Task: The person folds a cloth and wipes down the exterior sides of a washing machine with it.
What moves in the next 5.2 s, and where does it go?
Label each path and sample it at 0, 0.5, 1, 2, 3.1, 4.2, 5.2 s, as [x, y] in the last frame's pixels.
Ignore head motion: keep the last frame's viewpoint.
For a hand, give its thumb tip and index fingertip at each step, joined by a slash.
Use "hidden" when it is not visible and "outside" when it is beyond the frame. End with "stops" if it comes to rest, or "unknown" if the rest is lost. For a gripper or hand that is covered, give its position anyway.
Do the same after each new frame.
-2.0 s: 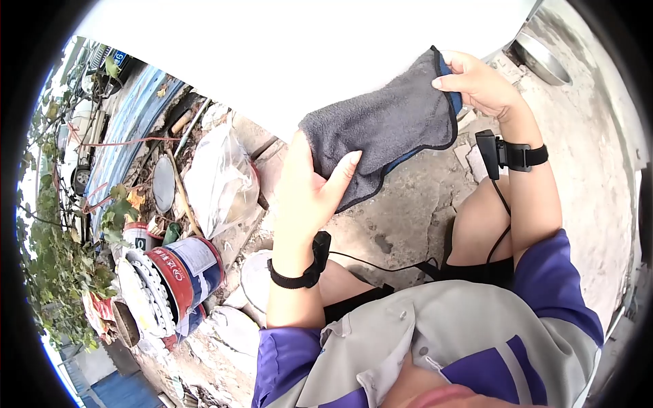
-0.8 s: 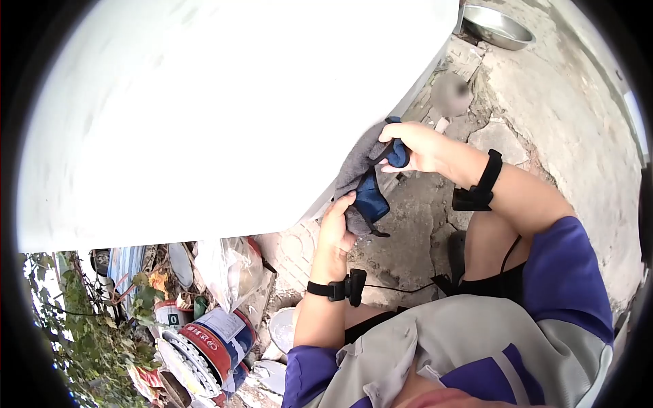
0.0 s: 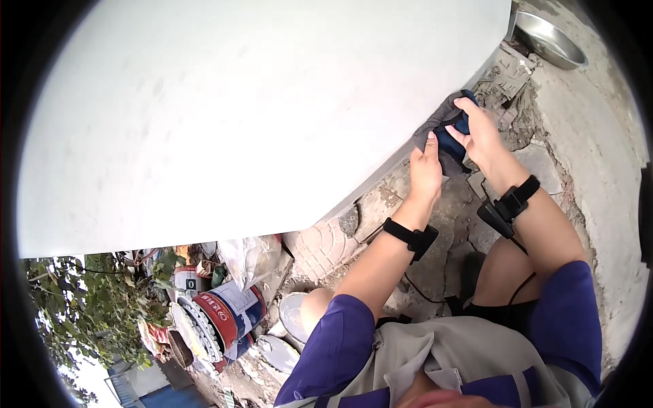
blue and gray cloth: [449, 131] [386, 181] [449, 119] [439, 129] [422, 153] [441, 160] [452, 49]
left hand: [430, 134]/[435, 134] [368, 189]/[371, 182] [436, 124]/[435, 128] [436, 137]/[428, 127] [423, 163]/[419, 150] [441, 179]/[445, 167] [440, 120]/[429, 74]
right hand: [457, 102]/[455, 104] [393, 160]/[386, 152] [461, 98]/[473, 91] [445, 115]/[455, 105] [422, 128]/[447, 117] [437, 133]/[451, 116] [444, 42]/[475, 23]

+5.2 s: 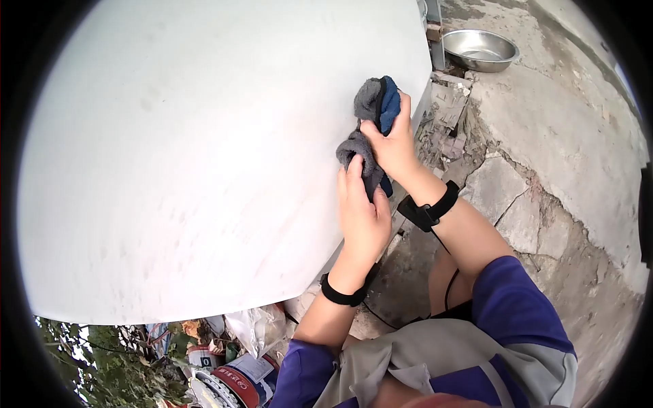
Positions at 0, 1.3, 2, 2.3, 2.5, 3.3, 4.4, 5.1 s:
blue and gray cloth: [369, 128] [436, 129] [458, 130] [470, 143] [461, 153] [461, 155] [251, 161] [179, 226]
left hand: [373, 189]/[354, 158] [420, 147]/[421, 130] [464, 166]/[450, 147] [427, 121]/[447, 121] [426, 100]/[450, 104] [433, 197]/[401, 152] [309, 196]/[268, 165] [235, 268]/[189, 268]
right hand: [364, 122]/[386, 93] [440, 105]/[438, 106] [456, 78]/[446, 88] [490, 93]/[494, 78] [483, 153]/[473, 120] [474, 134]/[460, 124] [281, 167]/[246, 138] [247, 234]/[184, 175]

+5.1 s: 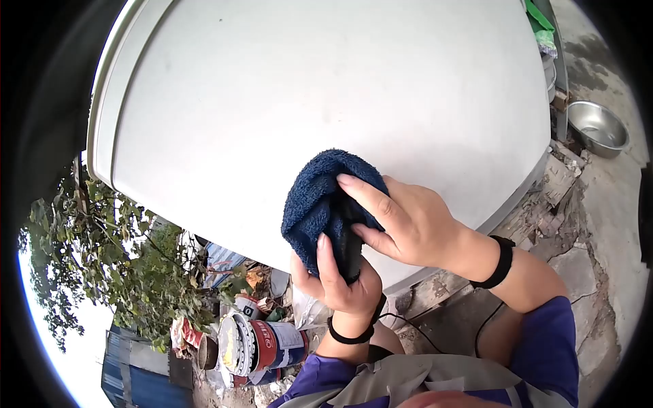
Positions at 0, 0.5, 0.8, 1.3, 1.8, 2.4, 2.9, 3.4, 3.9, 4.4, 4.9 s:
blue and gray cloth: [324, 204] [475, 133] [512, 202] [422, 168] [424, 169] [421, 172] [334, 261] [241, 273] [259, 265] [266, 259] [239, 238]
left hand: [345, 246]/[321, 232] [477, 180]/[482, 153] [504, 234]/[510, 219] [431, 224]/[437, 195] [426, 228]/[437, 197] [423, 232]/[431, 201] [366, 300]/[349, 276] [248, 273]/[248, 268] [264, 257]/[270, 256] [258, 265]/[258, 258] [263, 263]/[248, 251]
right hand: [365, 229]/[346, 179] [481, 165]/[499, 131] [517, 221]/[525, 198] [441, 185]/[437, 142] [436, 185]/[434, 138] [438, 188]/[431, 136] [360, 259]/[321, 240] [257, 291]/[235, 286] [255, 274]/[243, 272] [280, 264]/[279, 257] [203, 215]/[205, 205]

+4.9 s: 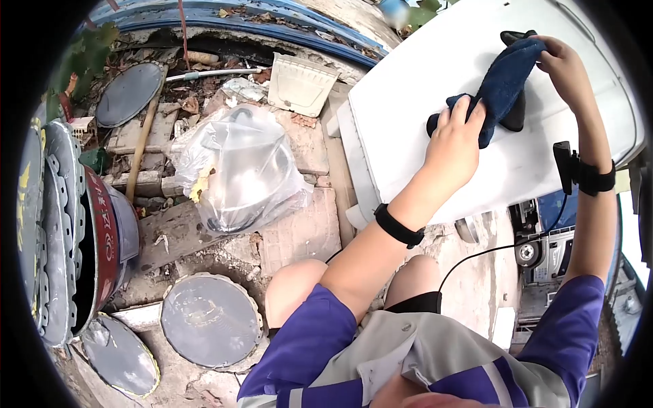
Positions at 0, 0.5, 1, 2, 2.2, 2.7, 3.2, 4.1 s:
blue and gray cloth: [498, 90] [389, 122] [460, 122] [420, 165] [432, 169] [633, 138] hidden [583, 38]
left hand: [472, 135]/[480, 103] [395, 137]/[390, 139] [454, 123]/[464, 115] [421, 166]/[410, 153] [424, 182]/[417, 170] unknown
right hand: [539, 51]/[529, 39] [416, 147]/[418, 124] [457, 163]/[464, 157] [455, 167]/[443, 155] [469, 162]/[453, 154] [604, 179]/[604, 152] [608, 103]/[586, 70] unknown

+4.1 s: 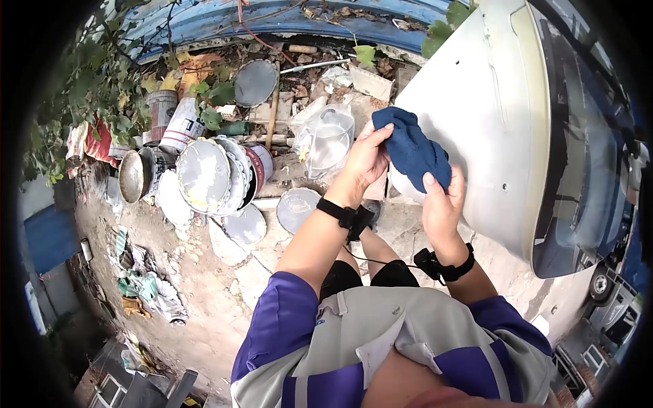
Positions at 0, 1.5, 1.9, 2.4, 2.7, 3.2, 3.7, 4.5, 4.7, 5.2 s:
blue and gray cloth: [413, 151] [447, 120] [495, 168] [501, 149] [505, 136] [500, 168] [502, 144] [497, 46] [474, 47] [422, 109]
left hand: [390, 126]/[396, 117] [438, 111]/[451, 121] [499, 210]/[507, 183] [511, 191]/[511, 162] [519, 174]/[504, 153] [510, 206]/[506, 177] [511, 176]/[506, 148] [513, 60]/[494, 44] [491, 44]/[485, 36] [433, 106]/[435, 104]
right hand: [429, 176]/[433, 170] [438, 165]/[442, 146] [487, 256]/[494, 229] [460, 249]/[497, 217] [465, 236]/[507, 205] [460, 252]/[502, 225] [458, 232]/[504, 201] [454, 107]/[498, 81] [448, 92]/[467, 69] [422, 136]/[427, 125]

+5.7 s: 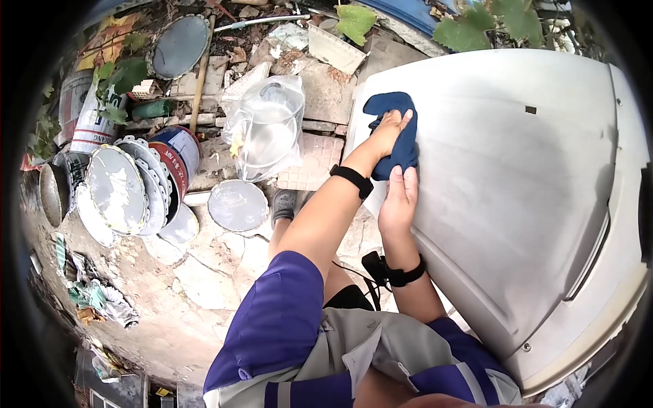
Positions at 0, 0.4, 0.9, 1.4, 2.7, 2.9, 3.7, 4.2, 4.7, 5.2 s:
blue and gray cloth: [398, 133] [515, 140] [434, 128] [572, 127] [402, 98] [387, 77] [357, 104] [382, 117] [370, 150] [346, 161]
left hand: [412, 114]/[402, 122] [528, 156]/[510, 135] [432, 108]/[429, 115] [568, 184]/[574, 161] [417, 111]/[420, 111] [403, 86]/[408, 71] [368, 96]/[369, 91] [390, 135]/[392, 120] [381, 168]/[384, 151] [346, 149]/[352, 149]
right hand: [399, 169]/[395, 156] [479, 220]/[494, 190] [429, 165]/[448, 143] [536, 200]/[552, 177] [404, 151]/[405, 133] [398, 123]/[389, 109] [378, 122]/[366, 110] [372, 159]/[389, 145] [350, 186]/[375, 169] [353, 160]/[361, 153]

